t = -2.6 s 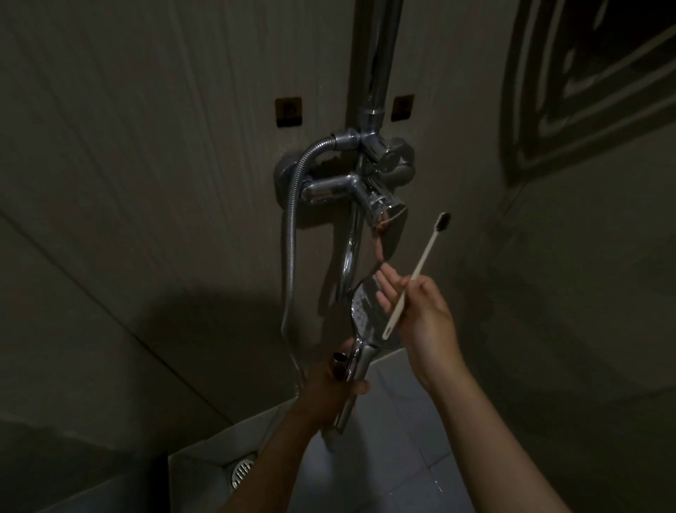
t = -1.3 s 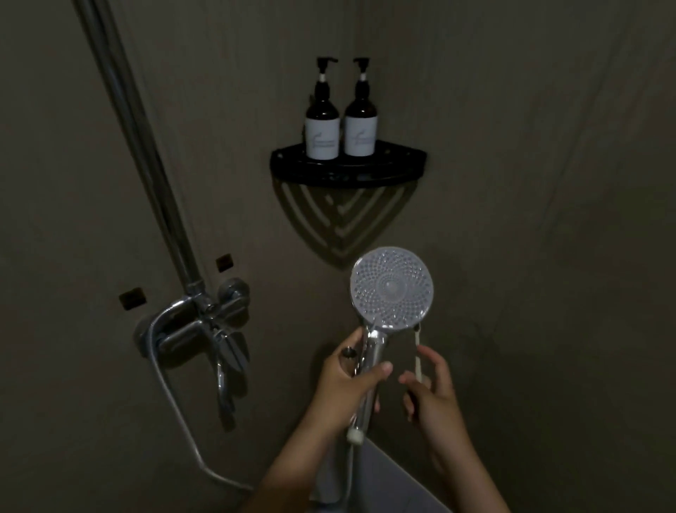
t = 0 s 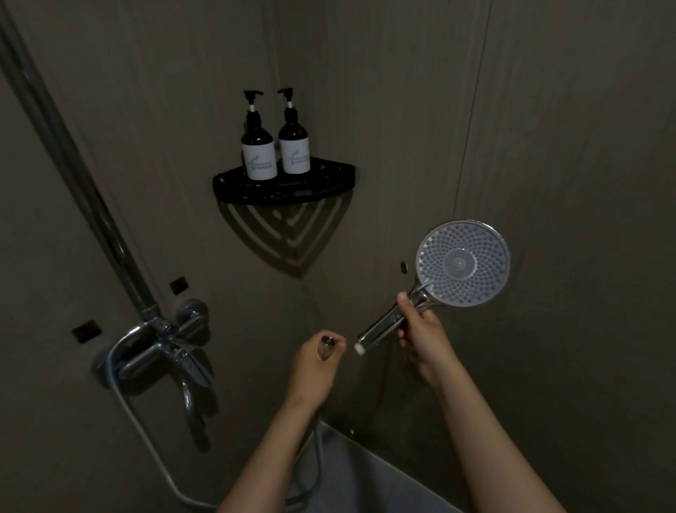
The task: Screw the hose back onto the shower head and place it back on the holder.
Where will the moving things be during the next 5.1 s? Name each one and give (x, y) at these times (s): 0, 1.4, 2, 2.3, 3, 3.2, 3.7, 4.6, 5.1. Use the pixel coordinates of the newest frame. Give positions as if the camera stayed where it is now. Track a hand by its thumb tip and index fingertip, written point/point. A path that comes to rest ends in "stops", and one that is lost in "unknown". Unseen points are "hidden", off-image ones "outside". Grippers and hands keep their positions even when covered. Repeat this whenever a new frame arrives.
chrome handheld shower head: (451, 273) (432, 314) (436, 323) (436, 326) (435, 327) (437, 327) (433, 330) (435, 337) (434, 338)
white toothbrush with black bristles: (407, 288) (387, 324) (395, 334) (393, 332) (388, 332) (392, 333) (386, 335) (389, 344) (390, 344)
flexible metal shower hose: (177, 492) outside outside outside outside outside outside outside outside
left hand: (342, 345)/(346, 344) (320, 376)/(316, 384) (329, 393)/(331, 383) (319, 380)/(325, 401) (325, 390)/(325, 387) (320, 388)/(324, 395) (320, 396)/(321, 388) (318, 396)/(319, 394) (317, 398)/(316, 399)
right hand: (397, 294)/(398, 311) (369, 332)/(371, 347) (375, 342)/(375, 353) (373, 341)/(374, 355) (370, 343)/(371, 355) (372, 344)/(373, 358) (367, 347)/(368, 360) (370, 351)/(371, 364) (369, 353)/(369, 363)

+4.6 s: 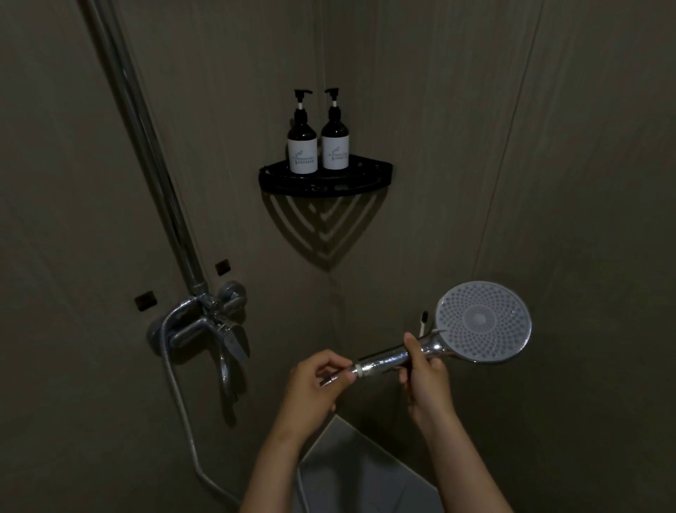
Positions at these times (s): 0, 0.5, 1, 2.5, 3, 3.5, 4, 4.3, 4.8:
left hand: (353, 373)/(354, 370) (352, 374)/(351, 375) (355, 382)/(352, 378) (353, 390)/(349, 383) (351, 376)/(350, 388) (345, 375)/(351, 378) (340, 377)/(349, 369) (350, 388)/(353, 372) (345, 382)/(349, 397)

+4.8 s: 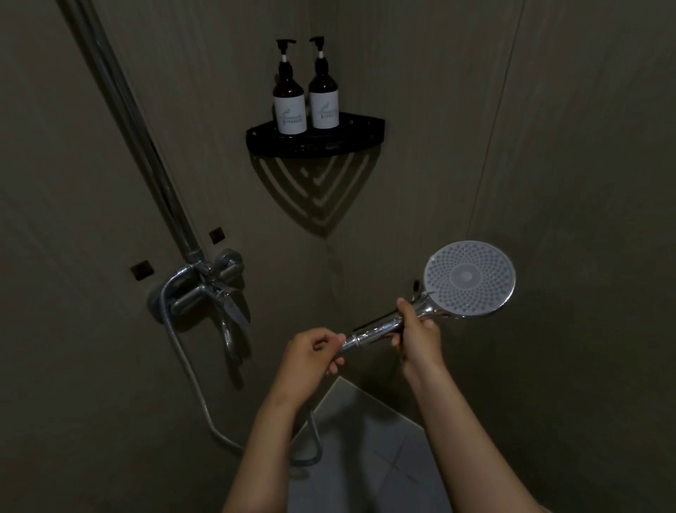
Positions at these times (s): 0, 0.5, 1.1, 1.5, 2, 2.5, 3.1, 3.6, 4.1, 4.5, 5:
chrome handheld shower head: (455, 287) (456, 279) (449, 278) (448, 276) (451, 274) (463, 273) (445, 259) (444, 258) (452, 254) stops
white toothbrush with black bristles: (415, 295) (412, 288) (404, 289) (411, 280) (405, 300) (420, 284) (399, 294) (402, 309) (406, 323) (405, 319) (402, 329)
left hand: (343, 336)/(347, 350) (344, 333)/(350, 350) (343, 333)/(354, 352) (356, 357)/(350, 351) (343, 336)/(354, 364) (361, 347)/(355, 343) (379, 362)/(390, 379) (376, 352)/(364, 353) (365, 347)/(373, 365) (366, 339)/(358, 352) (368, 352)/(359, 357)
right hand: (398, 300)/(399, 312) (396, 295)/(398, 308) (389, 296)/(392, 309) (390, 295)/(393, 304) (394, 291)/(400, 305) (405, 288)/(405, 301) (398, 289)/(394, 289) (397, 286)/(400, 280) (400, 279)/(398, 278) (402, 274)/(401, 274) (398, 280)/(400, 272)

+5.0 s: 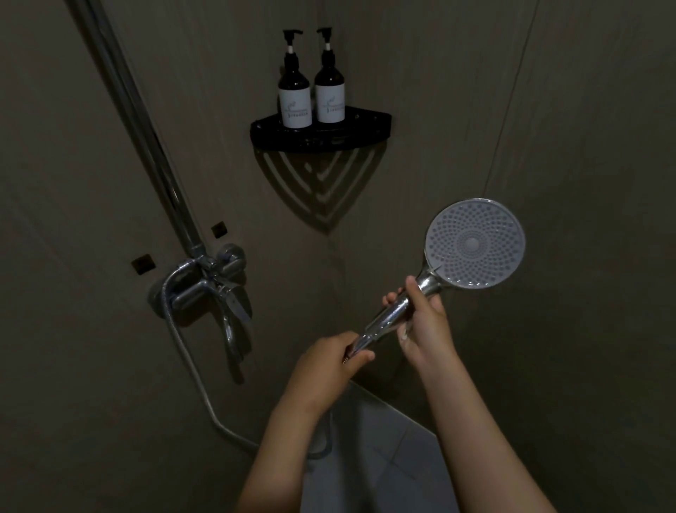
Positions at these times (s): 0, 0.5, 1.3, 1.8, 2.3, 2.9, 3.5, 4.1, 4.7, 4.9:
chrome handheld shower head: (461, 255) (452, 246) (410, 239) (345, 243) (347, 234) (349, 234) (350, 238) stops
white toothbrush with black bristles: (408, 328) (402, 322) (369, 326) (343, 322) (319, 317) (321, 319) (317, 323) stops
flexible metal shower hose: (222, 427) (222, 430) (262, 448) (219, 439) (217, 448) (228, 432) (216, 448) (216, 426) (220, 449) (216, 437)
left hand: (373, 351)/(363, 356) (364, 344)/(368, 352) (268, 284)/(287, 284) (203, 264)/(224, 258) (214, 260)/(217, 257) (221, 258)/(228, 259) (213, 260)/(218, 259) (211, 257)/(227, 255) (212, 264)/(221, 256) (215, 262)/(221, 258)
right hand: (405, 279)/(406, 271) (397, 273)/(397, 268) (357, 288)/(362, 276) (307, 296)/(315, 283) (320, 285)/(327, 274) (321, 284)/(328, 274) (320, 287)/(328, 277) (312, 288)/(318, 278) (319, 293)/(326, 281) (318, 290)/(324, 279)

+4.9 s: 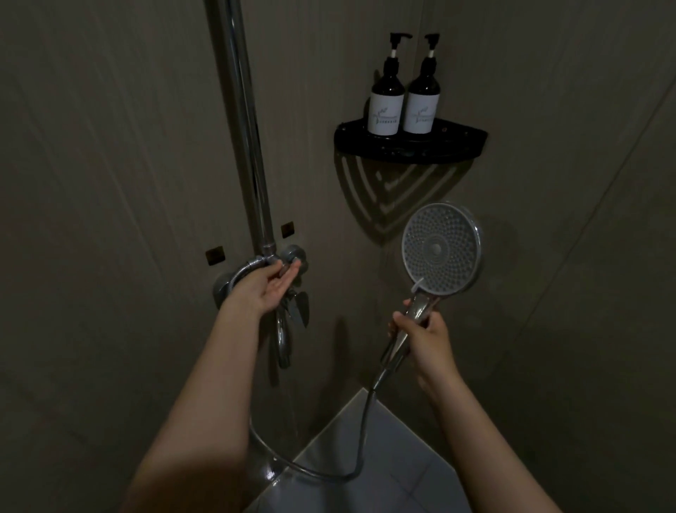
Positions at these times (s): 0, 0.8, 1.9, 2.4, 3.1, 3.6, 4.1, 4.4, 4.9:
chrome handheld shower head: (435, 264) (444, 282) (521, 320) (546, 327) (547, 326) (536, 330) (544, 329) (550, 331) (550, 332)
white toothbrush with black bristles: (387, 349) hidden (525, 366) (546, 373) (546, 358) hidden hidden hidden hidden
flexible metal shower hose: (275, 455) (282, 472) (331, 468) (326, 481) (317, 462) (317, 471) (322, 455) stops
left hand: (286, 264)/(292, 261) (284, 300)/(294, 315) (298, 309)/(298, 311) (301, 308)/(301, 307) (308, 303)/(311, 303) (312, 301)/(312, 303) (309, 303)/(307, 303) stops
right hand: (394, 312)/(403, 302) (405, 329)/(413, 318) (484, 361)/(489, 353) (499, 366)/(509, 356) (492, 365)/(503, 352) (487, 372)/(493, 356) (488, 372)/(500, 354) (487, 369)/(501, 353) (484, 367)/(501, 353)

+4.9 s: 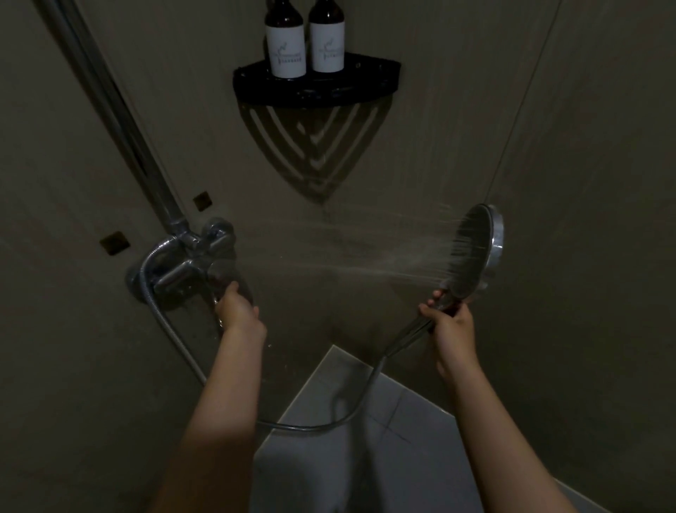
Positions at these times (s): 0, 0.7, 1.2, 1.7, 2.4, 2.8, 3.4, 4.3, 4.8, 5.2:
chrome handheld shower head: (473, 262) (468, 263) (466, 264) (464, 264) (457, 260) (446, 255) (443, 265) (426, 250) (435, 253) (429, 247)
flexible metal shower hose: (270, 425) (267, 420) (267, 423) (266, 424) (266, 428) (258, 424) (262, 384) (255, 398) (255, 429) (255, 430)
left hand: (237, 281)/(240, 280) (238, 287)/(248, 289) (237, 283)/(258, 294) (234, 282)/(257, 292) (241, 285)/(261, 278) (234, 279)/(254, 278) (239, 280)/(248, 280) (240, 277)/(257, 273) (234, 281)/(251, 284) (239, 289)/(243, 286)
right hand: (419, 307)/(432, 291) (416, 306)/(427, 290) (417, 308)/(427, 289) (416, 311)/(424, 293) (412, 307)/(420, 289) (400, 302)/(407, 282) (392, 302)/(398, 290) (382, 294)/(390, 276) (393, 299)/(402, 280) (393, 297)/(399, 275)

